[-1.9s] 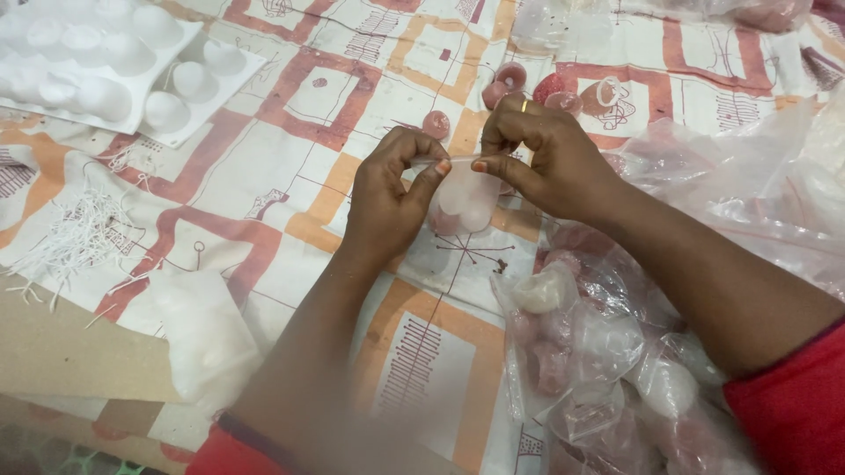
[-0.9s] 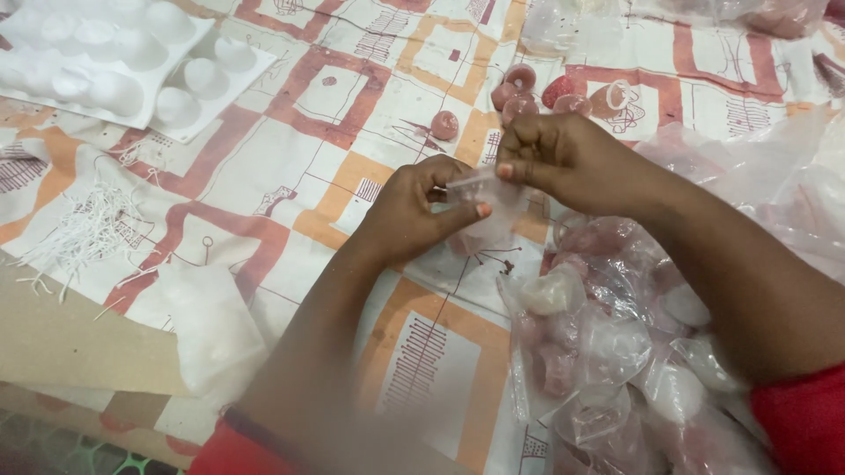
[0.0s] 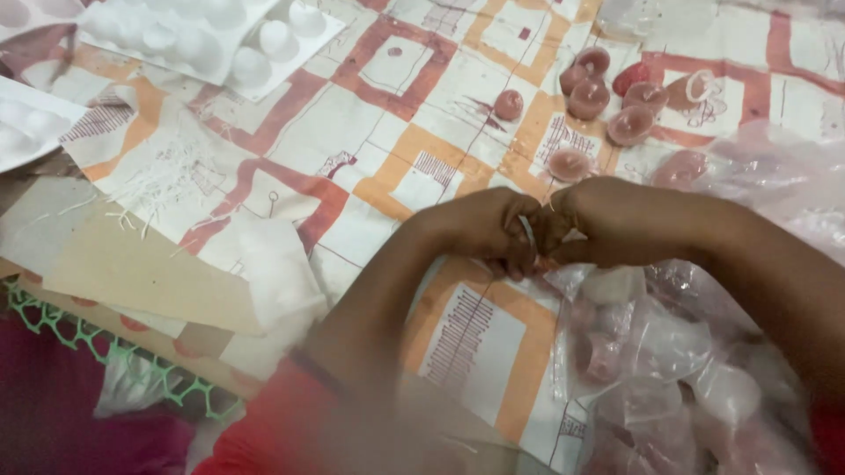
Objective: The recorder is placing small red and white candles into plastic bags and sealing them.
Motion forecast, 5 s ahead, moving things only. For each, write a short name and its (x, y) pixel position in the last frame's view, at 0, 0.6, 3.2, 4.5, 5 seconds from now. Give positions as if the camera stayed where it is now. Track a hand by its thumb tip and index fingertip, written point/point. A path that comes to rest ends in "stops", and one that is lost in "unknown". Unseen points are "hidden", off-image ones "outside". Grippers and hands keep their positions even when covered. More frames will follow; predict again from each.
small clear bag with red and white candles: (531, 251) (514, 232) hidden hidden hidden
large empty clear zip bag: hidden hidden (213, 409) (522, 211) (519, 195)
left hand: (526, 264)/(544, 244) (499, 146)/(501, 129) (140, 378)/(110, 348) (542, 123)/(533, 115) (525, 117)/(521, 110)
right hand: (549, 270)/(549, 258) (542, 284)/(529, 254) (431, 457)/(350, 369) (605, 132)/(597, 132) (592, 125)/(582, 104)

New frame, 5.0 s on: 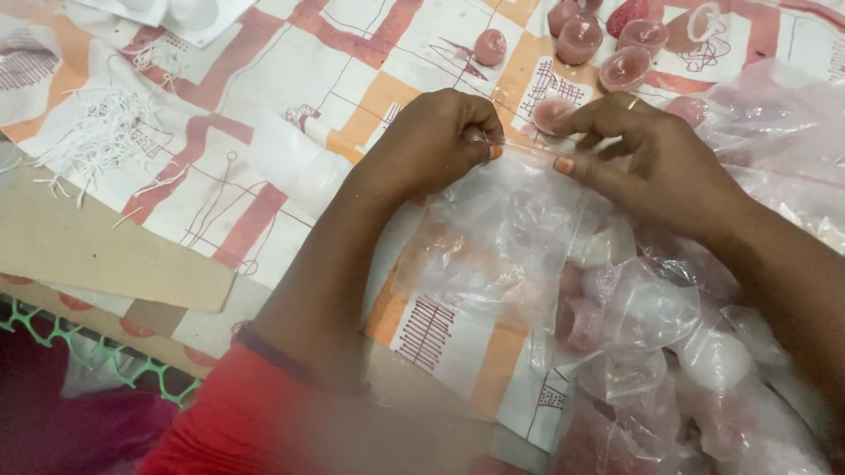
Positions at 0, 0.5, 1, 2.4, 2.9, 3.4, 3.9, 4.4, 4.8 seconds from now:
large empty clear zip bag: (486, 237) (521, 221) (539, 238) (568, 242) (556, 236) (568, 233) (567, 228) (572, 227) (579, 224)
left hand: (494, 153)/(491, 143) (515, 121)/(506, 121) (528, 146)/(519, 136) (536, 150)/(541, 138) (548, 144)/(539, 126) (550, 140)/(542, 140) (560, 132)/(548, 128) (548, 131)/(541, 132) (550, 131)/(544, 125)
right hand: (563, 171)/(557, 140) (562, 305)/(553, 248) (595, 149)/(592, 138) (594, 155)/(581, 134) (598, 148)/(608, 157) (605, 147)/(597, 138) (603, 139)/(598, 140) (608, 139)/(600, 139) (613, 139)/(607, 141)

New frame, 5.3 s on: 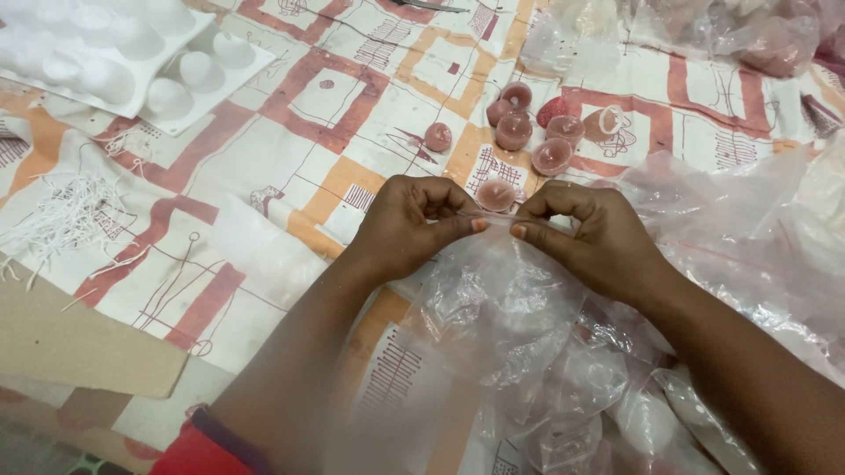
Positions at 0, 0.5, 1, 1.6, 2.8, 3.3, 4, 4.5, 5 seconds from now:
large empty clear zip bag: (499, 303) (494, 305) (496, 313) (498, 319) (485, 317) (473, 320) (463, 320) (461, 323) (447, 321)
left hand: (482, 227)/(476, 224) (486, 231)/(483, 221) (491, 234)/(485, 225) (495, 241)/(490, 237) (490, 241)/(484, 228) (499, 237)/(497, 222) (476, 240)/(470, 235) (484, 244)/(475, 235) (469, 230)/(464, 222)
right hand: (517, 234)/(518, 230) (516, 231)/(521, 230) (514, 231)/(518, 228) (509, 242)/(519, 237) (512, 243)/(521, 239) (510, 244)/(520, 239) (517, 248)/(524, 243) (503, 252)/(512, 241) (512, 237)/(520, 228)

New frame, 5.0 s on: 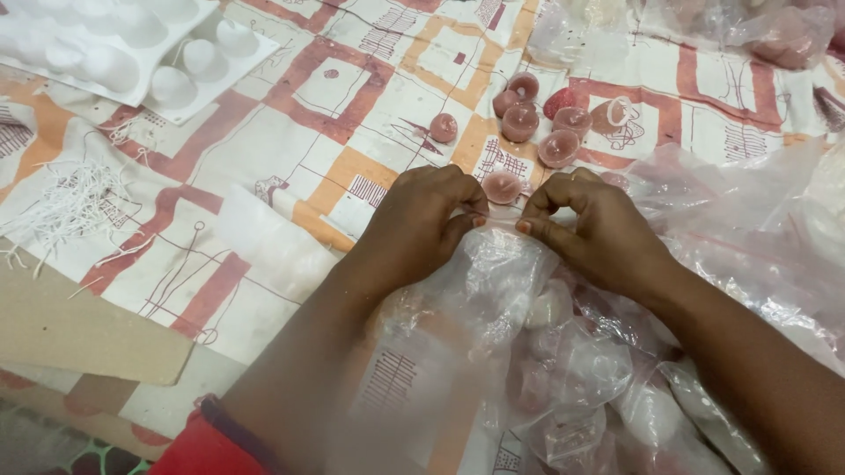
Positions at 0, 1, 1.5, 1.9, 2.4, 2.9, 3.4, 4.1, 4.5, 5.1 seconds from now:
large empty clear zip bag: (456, 314) (458, 314) (457, 317) (452, 321) (452, 320) (455, 316) (467, 304) (476, 297) (481, 303) (486, 304)
left hand: (481, 223)/(477, 214) (490, 226)/(484, 218) (493, 229)/(487, 219) (496, 233)/(490, 222) (495, 231)/(487, 220) (494, 228)/(484, 219) (488, 225)/(478, 213) (480, 218)/(472, 209) (485, 227)/(481, 219) (487, 227)/(485, 216)
right hand: (524, 231)/(532, 222) (525, 232)/(536, 233) (519, 235)/(527, 231) (514, 236)/(521, 230) (515, 229)/(527, 228) (514, 231)/(519, 225) (521, 222)/(532, 221) (517, 221)/(521, 218) (509, 228)/(512, 222) (509, 225)/(513, 222)

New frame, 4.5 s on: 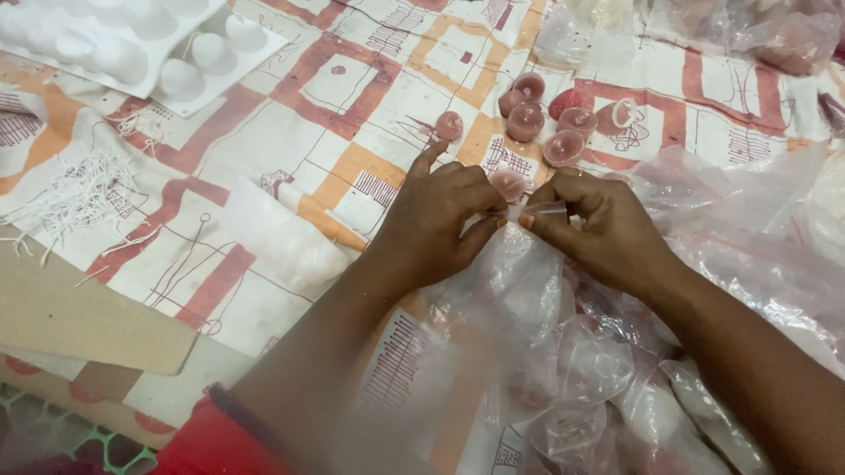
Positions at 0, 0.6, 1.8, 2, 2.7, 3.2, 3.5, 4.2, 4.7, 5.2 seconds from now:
large empty clear zip bag: (491, 301) (497, 302) (500, 303) (502, 285) (502, 294) (510, 232) (556, 190) (545, 127) (538, 211) (541, 224)
left hand: (500, 224)/(496, 216) (502, 224)/(501, 213) (505, 230)/(495, 222) (493, 206)/(484, 199) (505, 229)/(478, 164) (494, 191)/(474, 180) (493, 198)/(477, 196) (485, 180)/(478, 169) (494, 216)/(494, 192) (506, 215)/(497, 197)
right hand: (524, 227)/(527, 221) (524, 223)/(528, 220) (530, 226)/(534, 222) (527, 229)/(532, 210) (537, 236)/(528, 208) (559, 217)/(559, 193) (619, 157)/(635, 133) (561, 214)/(553, 215) (565, 212)/(563, 217) (555, 224)/(547, 216)

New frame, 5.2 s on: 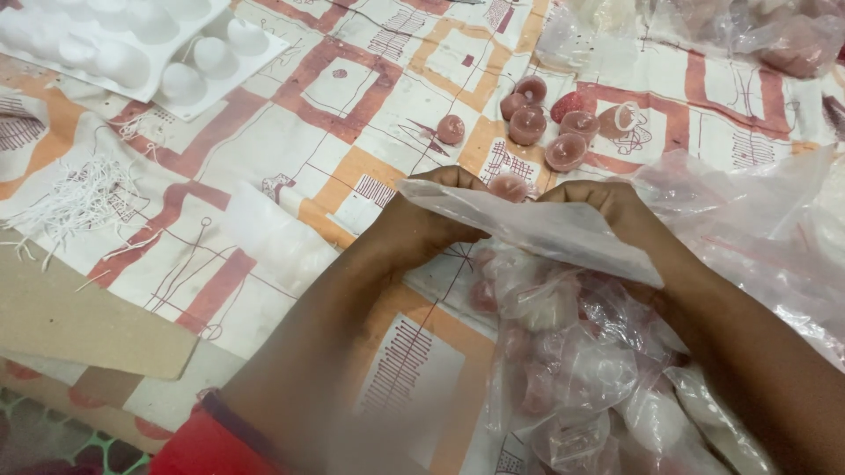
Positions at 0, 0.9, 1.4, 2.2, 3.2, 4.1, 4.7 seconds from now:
large empty clear zip bag: (531, 230) (526, 234) (513, 227) (514, 209) (573, 213) (536, 231) (511, 261)
left hand: (495, 223)/(485, 205) (510, 227)/(513, 208) (505, 215)/(496, 198) (482, 214)/(477, 196) (476, 225)/(473, 194) (494, 232)/(484, 191) (458, 215)/(460, 201)
right hand: (544, 230)/(537, 222) (537, 236)/(531, 229) (539, 237)/(537, 233) (559, 220)/(552, 214) (563, 213)/(560, 224) (548, 241)/(539, 237) (548, 227)/(526, 216)

